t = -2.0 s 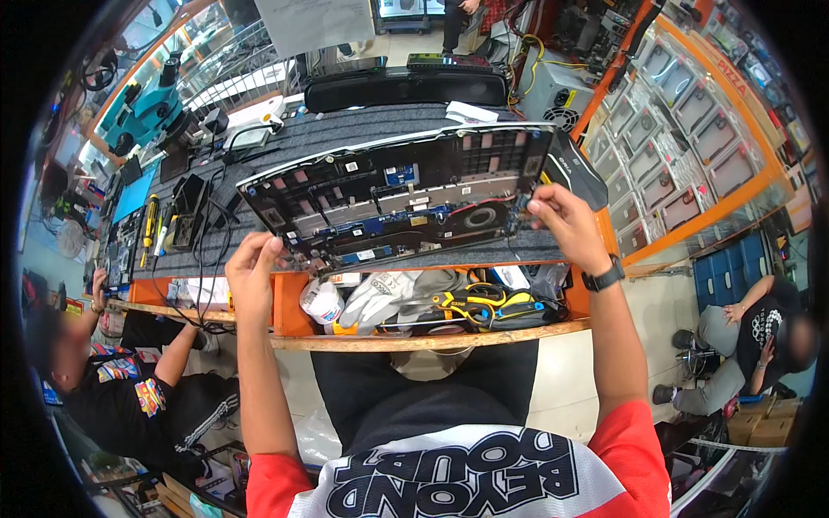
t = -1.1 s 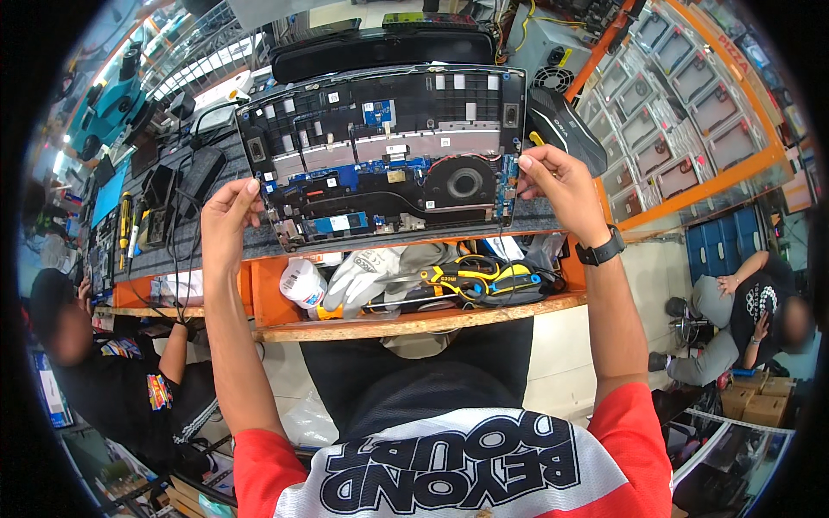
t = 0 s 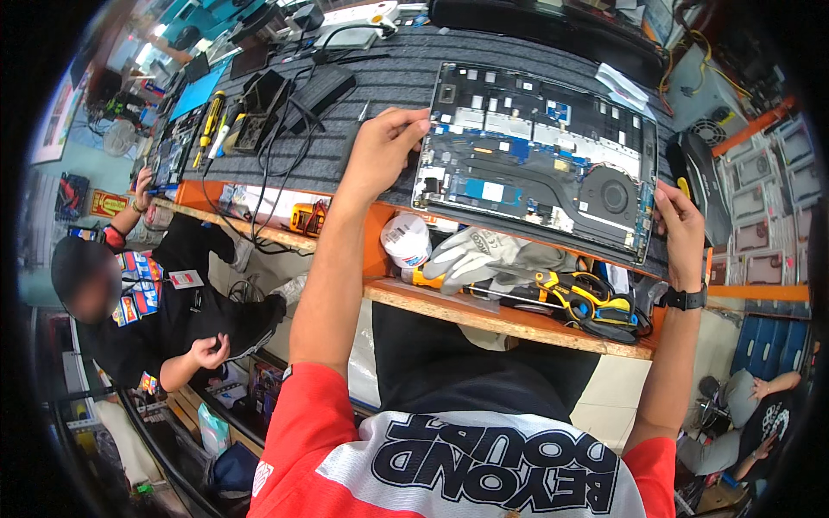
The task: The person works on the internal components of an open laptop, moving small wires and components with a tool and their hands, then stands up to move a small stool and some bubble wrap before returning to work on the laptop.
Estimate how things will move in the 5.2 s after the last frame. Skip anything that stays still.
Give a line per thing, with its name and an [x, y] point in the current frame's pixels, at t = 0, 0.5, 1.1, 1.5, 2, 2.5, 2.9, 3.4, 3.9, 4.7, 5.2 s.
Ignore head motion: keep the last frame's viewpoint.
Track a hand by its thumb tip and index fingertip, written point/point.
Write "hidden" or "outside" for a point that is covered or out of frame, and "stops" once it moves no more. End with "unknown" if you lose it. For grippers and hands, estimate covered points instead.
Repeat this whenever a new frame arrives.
thin black laptop cable: hidden hidden hidden hidden hidden hidden hidden [659, 258] [639, 328] [675, 329] [650, 321]
left hand: [428, 125]/[433, 115] [428, 131]/[431, 124] [429, 135]/[430, 127] [434, 135]/[433, 126] [353, 147]/[359, 129] [443, 247]/[455, 228] [574, 265]/[585, 251] [585, 281]/[614, 266] [577, 290]/[613, 270] [577, 292]/[610, 270] [582, 290]/[619, 265]
right hand: [657, 192]/[651, 183] [652, 196]/[647, 187] [652, 202]/[647, 189] [650, 200]/[649, 190] [647, 303]/[652, 276] [647, 250]/[651, 233] [637, 236]/[635, 227] [645, 263]/[646, 250] [635, 280]/[632, 268] [644, 267]/[648, 256] [636, 259]/[638, 248]

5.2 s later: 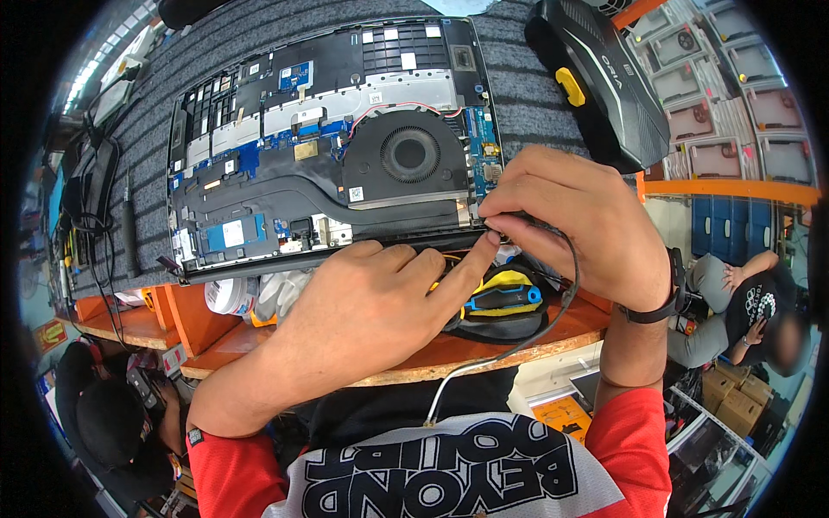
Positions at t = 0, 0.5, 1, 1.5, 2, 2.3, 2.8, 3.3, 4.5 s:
thin black laptop cable: [544, 330] [540, 288] [542, 297] [555, 319] [369, 261] [411, 292] [400, 243] hidden hidden
left hand: [428, 292]/[480, 238] [433, 290]/[486, 228] [429, 230]/[442, 212] [473, 237]/[461, 215] [449, 230]/[457, 212] [461, 228]/[465, 211] [458, 225]/[461, 208] [489, 212]/[467, 198] [576, 139]/[575, 131]
right hand: [504, 226]/[500, 209] [505, 219]/[505, 201] [491, 215]/[492, 200] [504, 225]/[504, 207] [528, 199]/[527, 180] [528, 201]/[528, 183] [529, 206]/[530, 190] [546, 217]/[535, 203] [573, 200]/[577, 165]

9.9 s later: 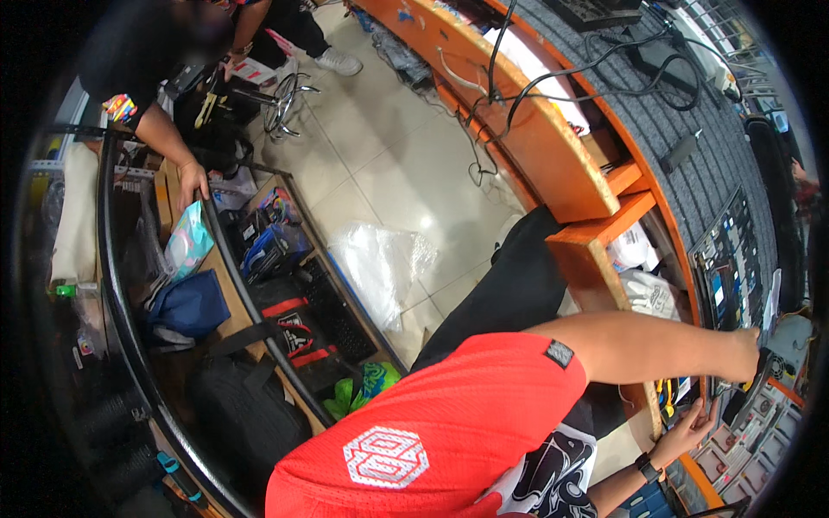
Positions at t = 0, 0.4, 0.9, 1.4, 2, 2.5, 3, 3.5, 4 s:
left hand: [731, 380]/[731, 374] [580, 302]/[576, 301] [425, 282]/[421, 281] [404, 280]/[393, 272] [402, 272]/[388, 276] [402, 279]/[387, 278] [400, 281]/[386, 279] [403, 279]/[390, 279] [403, 289]/[394, 294]
right hand: [701, 405]/[714, 398] [708, 405]/[719, 399] [695, 410]/[712, 395] [642, 312]/[660, 296] [653, 345]/[683, 333] [620, 302]/[636, 298] [614, 293]/[628, 289] [606, 287]/[626, 289] [599, 280]/[617, 273]

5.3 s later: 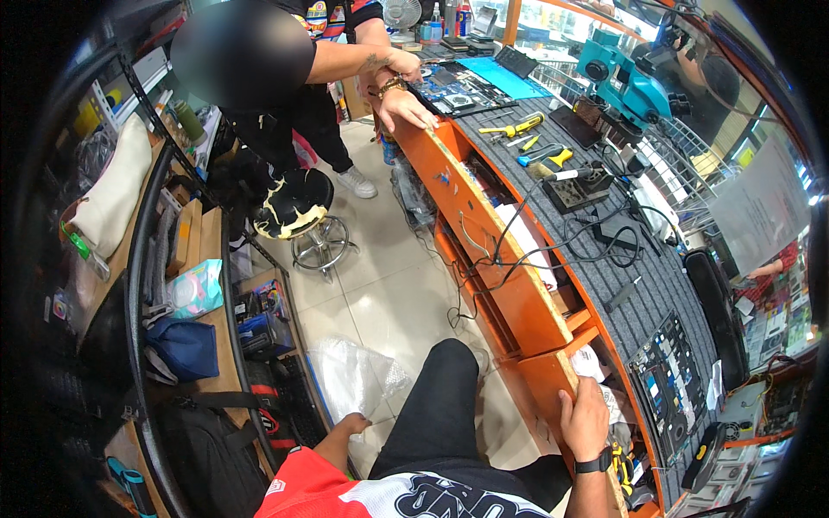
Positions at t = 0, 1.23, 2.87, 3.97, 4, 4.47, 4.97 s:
sheet of bubble wrap: [356, 382] [356, 382] [356, 382] [349, 383] [347, 382] [338, 383] [327, 353]
left hand: [372, 422]/[365, 426] [379, 412]/[373, 410] [362, 353]/[362, 359] [355, 383]/[346, 382] [353, 383]/[343, 382] [304, 378]/[302, 381] [298, 365]/[302, 357]
right hand: [564, 396]/[578, 383] [548, 321]/[560, 291] [654, 323]/[673, 306] [612, 308]/[634, 285] [609, 307]/[630, 284] [596, 303]/[601, 286] [543, 287]/[565, 275]

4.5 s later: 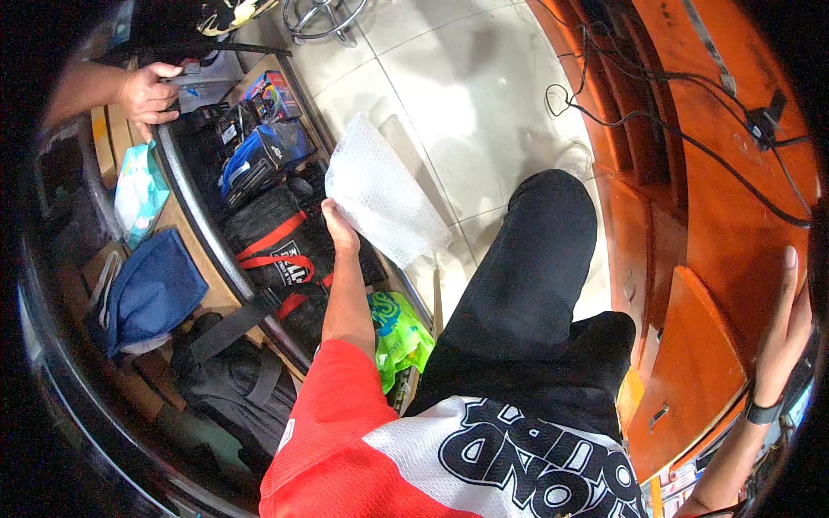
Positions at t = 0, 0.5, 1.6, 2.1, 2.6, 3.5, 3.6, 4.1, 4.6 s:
sheet of bubble wrap: [382, 194] [358, 166] [161, 219] [115, 340] [119, 501] outside [381, 513] [544, 372] [558, 434]
left hand: [334, 196]/[332, 201] [318, 195]/[322, 180] unknown
right hand: [792, 273]/[799, 244] [789, 245]/[801, 227] [778, 214]/[781, 193] [774, 191]/[777, 182] [740, 430]/[756, 407] outside/[693, 515] outside unknown

